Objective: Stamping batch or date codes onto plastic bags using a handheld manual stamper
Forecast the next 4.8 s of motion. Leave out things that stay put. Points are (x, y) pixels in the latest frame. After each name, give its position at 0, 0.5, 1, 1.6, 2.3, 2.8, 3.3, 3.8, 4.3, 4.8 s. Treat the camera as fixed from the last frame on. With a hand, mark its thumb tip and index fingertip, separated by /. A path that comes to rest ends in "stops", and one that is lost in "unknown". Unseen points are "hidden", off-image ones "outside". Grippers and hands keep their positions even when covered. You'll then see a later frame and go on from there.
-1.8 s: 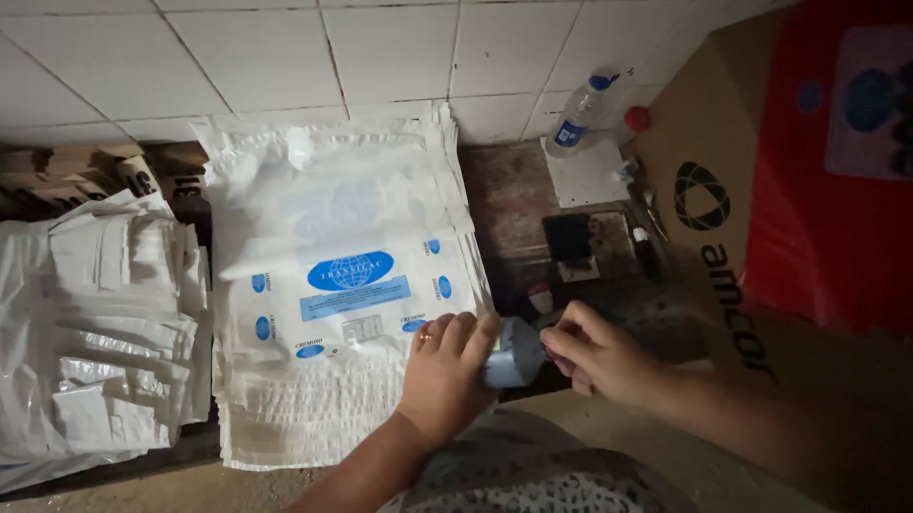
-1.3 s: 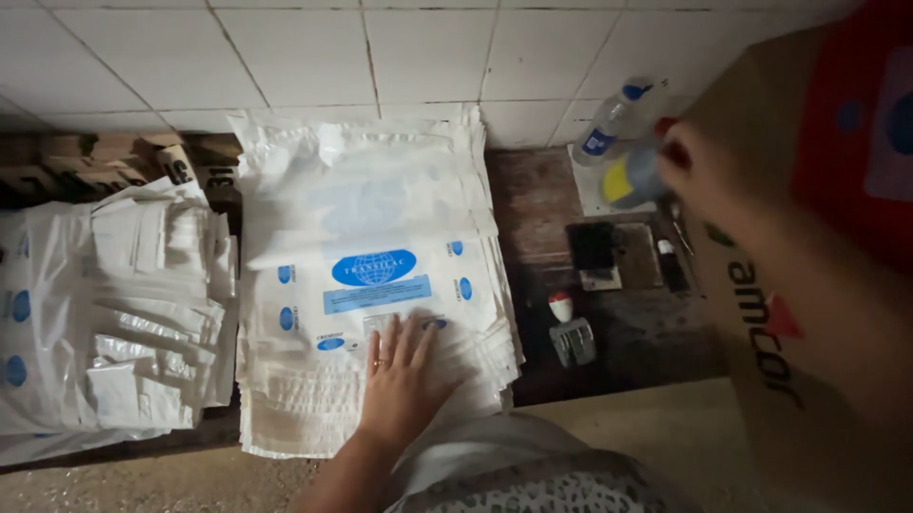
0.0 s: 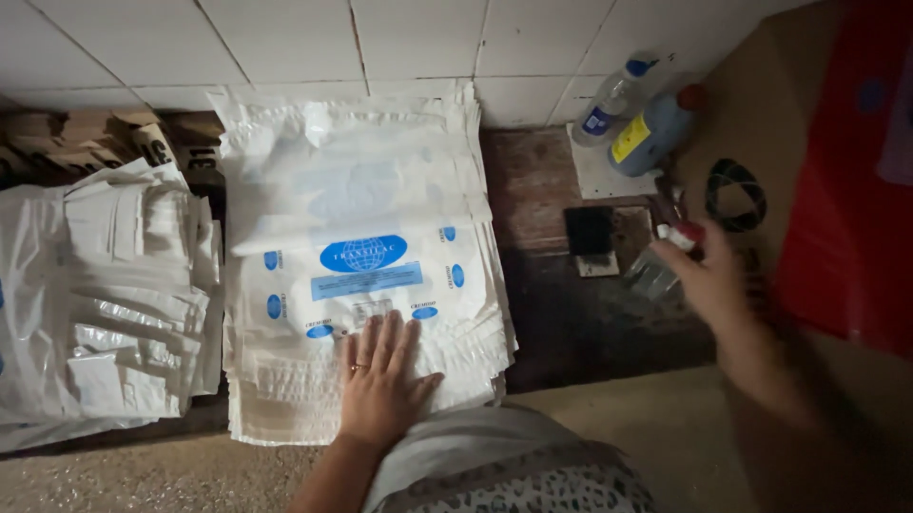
date stamper with red knob: (665, 261) (635, 221) (620, 235) (623, 237) (367, 329) (225, 308) (226, 281) (318, 295) (399, 281) (553, 258)
left hand: (441, 379)/(412, 320) (441, 377)/(413, 319) (440, 377)/(413, 319) (441, 375)/(414, 318) (411, 366)/(392, 311) (390, 378)/(374, 319) (346, 401)/(352, 341) unknown
right hand: (658, 242)/(685, 220) (633, 231)/(646, 200) (619, 237)/(630, 200) (628, 235)/(641, 204) (453, 284)/(465, 242) (394, 287)/(395, 252) (422, 276)/(429, 239) (487, 302)/(512, 268) (537, 303)/(565, 271) (634, 288)/(662, 265)

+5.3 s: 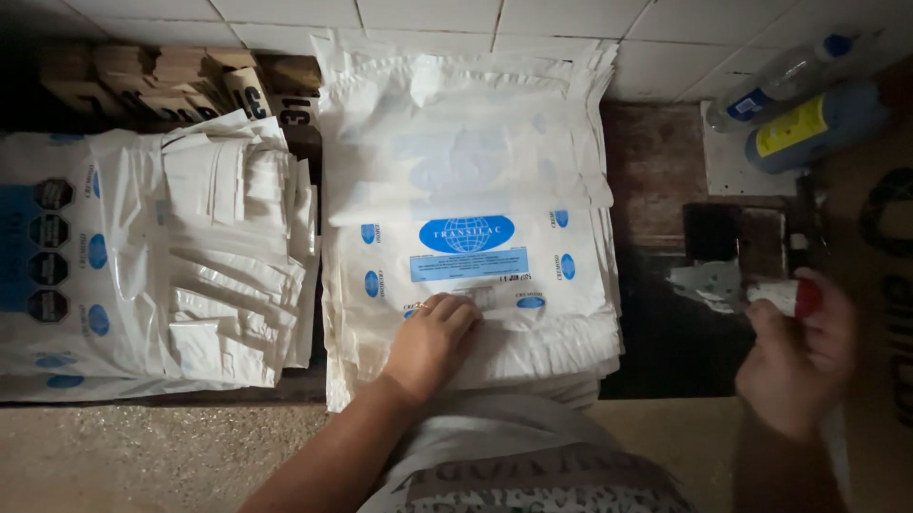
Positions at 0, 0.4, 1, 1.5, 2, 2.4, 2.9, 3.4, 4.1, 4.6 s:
date stamper with red knob: (742, 289) (689, 299) (538, 293) (570, 277) (586, 267) (638, 284) (558, 309) (630, 271) (564, 293) (653, 321)
left hand: (479, 325)/(478, 316) (471, 306)/(469, 292) (465, 306)/(462, 294) (465, 305)/(462, 294) (479, 335)/(485, 311) (487, 335)/(492, 317) (482, 318)/(482, 310) (472, 335)/(477, 317) (475, 373)/(491, 305) (465, 338)/(470, 332)
right hand: (763, 306)/(810, 278) (711, 312)/(750, 279) (537, 307)/(552, 272) (589, 275)/(602, 239) (620, 256)/(613, 227) (680, 277)/(673, 252) (560, 329)/(581, 288) (645, 289)/(676, 248) (575, 300)/(593, 261) (675, 331)/(706, 287)

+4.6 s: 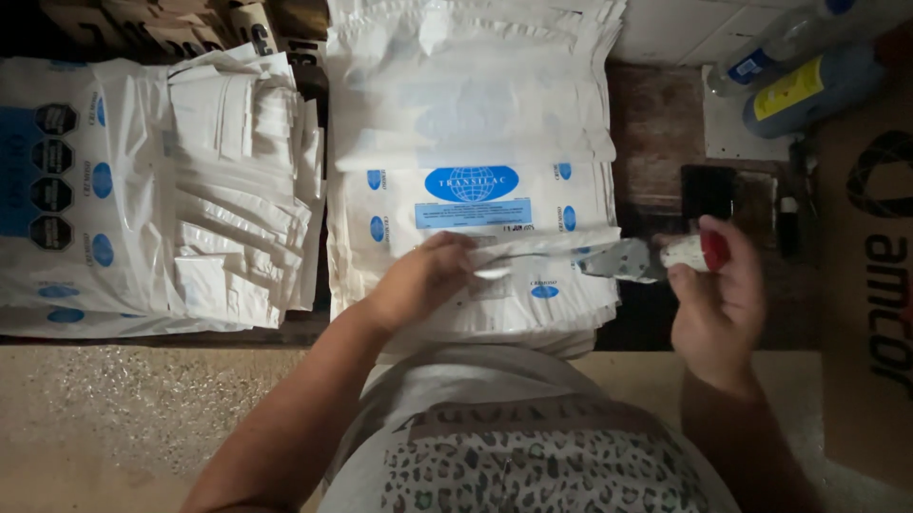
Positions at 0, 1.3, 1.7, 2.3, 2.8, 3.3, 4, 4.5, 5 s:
date stamper with red knob: (652, 258) (638, 268) (558, 271) (550, 247) (661, 239) (647, 274) (657, 208) (766, 189) (748, 195)
left hand: (468, 279)/(473, 275) (473, 290)/(478, 283) (452, 255)/(453, 247) (459, 297)/(467, 281) (465, 296)/(478, 277) (459, 266)/(473, 261) (447, 271)/(468, 248) (453, 287)/(478, 271) (470, 262)/(477, 252)
right hand: (673, 266)/(704, 224) (658, 278)/(682, 238) (563, 286)/(587, 249) (548, 257)/(560, 221) (688, 249)/(718, 208) (663, 288)/(695, 244) (674, 216)/(713, 180) (782, 200)/(811, 160) (760, 205)/(786, 173)

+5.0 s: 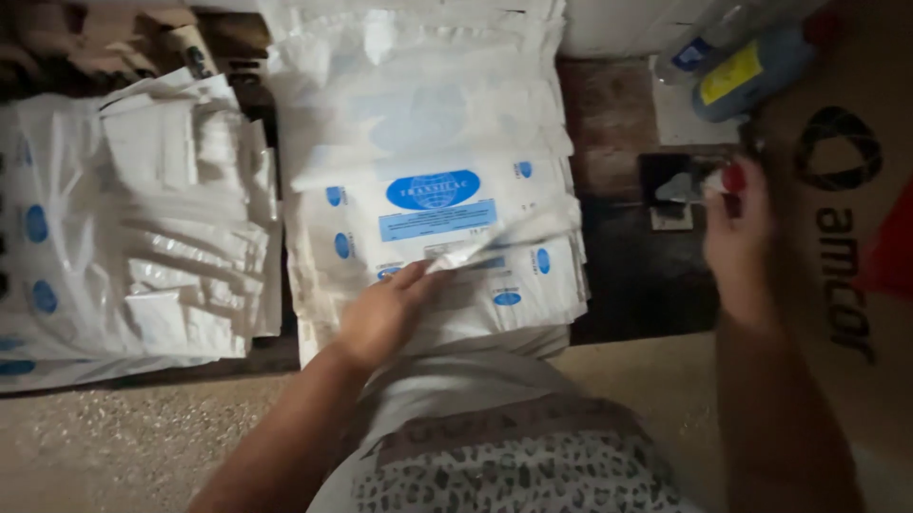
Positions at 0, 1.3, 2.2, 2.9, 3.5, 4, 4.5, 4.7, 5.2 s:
date stamper with red knob: (699, 184) (776, 244) (774, 246) (532, 264) (548, 229) (592, 242) (601, 251) (600, 253) (537, 286)
left hand: (431, 277)/(440, 264) (439, 338)/(462, 329) (454, 323)/(464, 312) (414, 268)/(424, 246) (423, 284)/(436, 265) (437, 307)/(435, 283) (447, 316)/(443, 285) (447, 309)/(442, 291) (425, 282)/(428, 273)
right hand: (711, 193)/(732, 161) (799, 262)/(821, 245) (771, 272)/(777, 264) (542, 277)/(563, 237) (558, 241)/(580, 200) (612, 243)/(634, 208) (622, 253)/(646, 216) (622, 257)/(644, 218) (550, 297)/(568, 253)

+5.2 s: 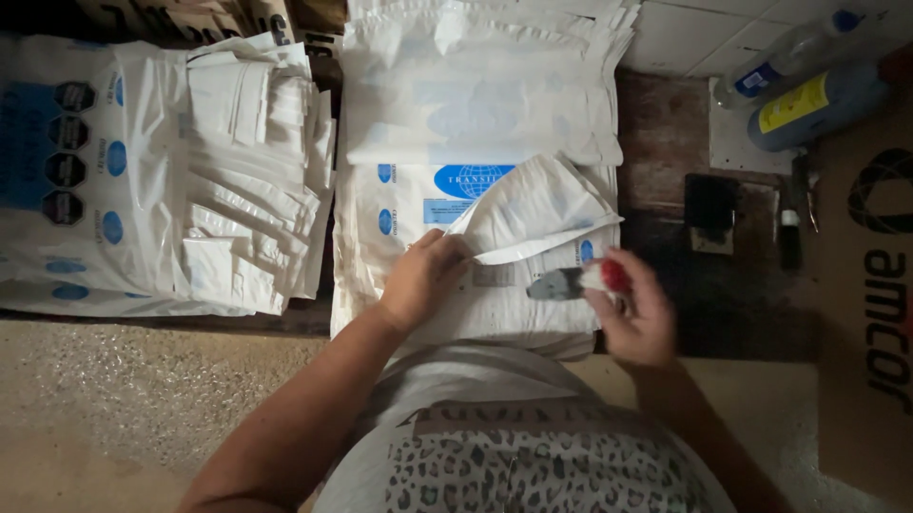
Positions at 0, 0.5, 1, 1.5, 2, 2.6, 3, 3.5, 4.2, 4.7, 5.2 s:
date stamper with red knob: (576, 281) (585, 244) (570, 301) (596, 247) (569, 299) (640, 257) (640, 296) (546, 281) (652, 273) (570, 271) hidden
left hand: (464, 265)/(468, 256) (468, 305)/(477, 279) (462, 268)/(465, 261) (471, 322)/(480, 298) (463, 272)/(462, 267) (475, 310)/(481, 298) (464, 280)/(475, 276) (457, 274)/(459, 264) (476, 299)/(485, 295) (454, 257)/(459, 248) (454, 237)/(466, 222)
right hand: (588, 294)/(612, 252) (594, 252)/(622, 217) (579, 310)/(604, 271) (612, 259)/(636, 221) (575, 315)/(597, 275) (654, 264)/(685, 224) (660, 309)/(689, 265) (545, 296)/(561, 263) (674, 284)/(700, 244) (573, 286)/(599, 249) (552, 243)/(571, 221)

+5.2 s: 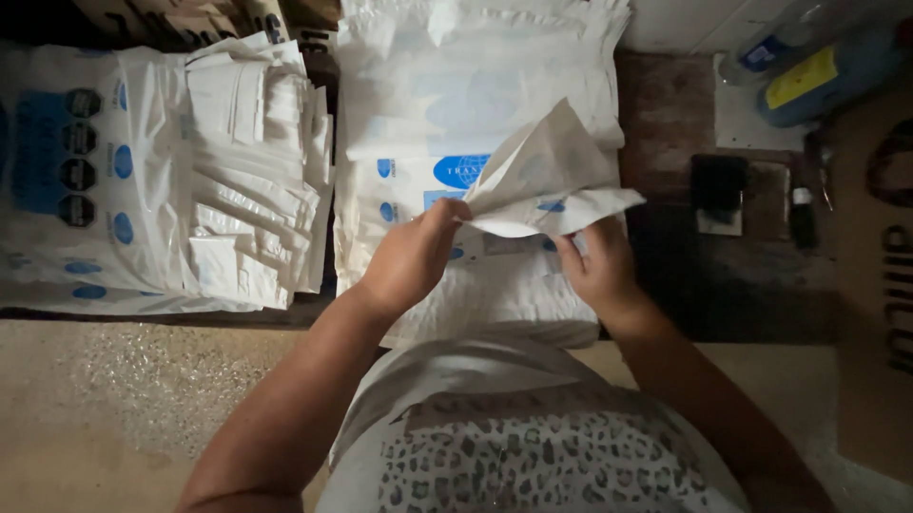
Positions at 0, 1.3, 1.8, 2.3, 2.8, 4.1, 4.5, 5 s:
date stamper with red knob: hidden (628, 253) (554, 233) (619, 283) (637, 275) (640, 294) (648, 291) (649, 301)
left hand: (453, 229)/(464, 213) (475, 260)/(477, 251) (473, 260)/(476, 246) (481, 282)/(482, 275) (489, 289)/(488, 276) (496, 303)/(516, 283) (499, 306)/(513, 291) (489, 291)/(507, 280)
right hand: (551, 232)/(569, 209) (637, 263)/(664, 221) (562, 235)/(580, 197) (639, 246)/(627, 264) (654, 241)/(635, 253) (663, 256)/(645, 270) (636, 275)/(637, 283) (663, 268)/(643, 256)

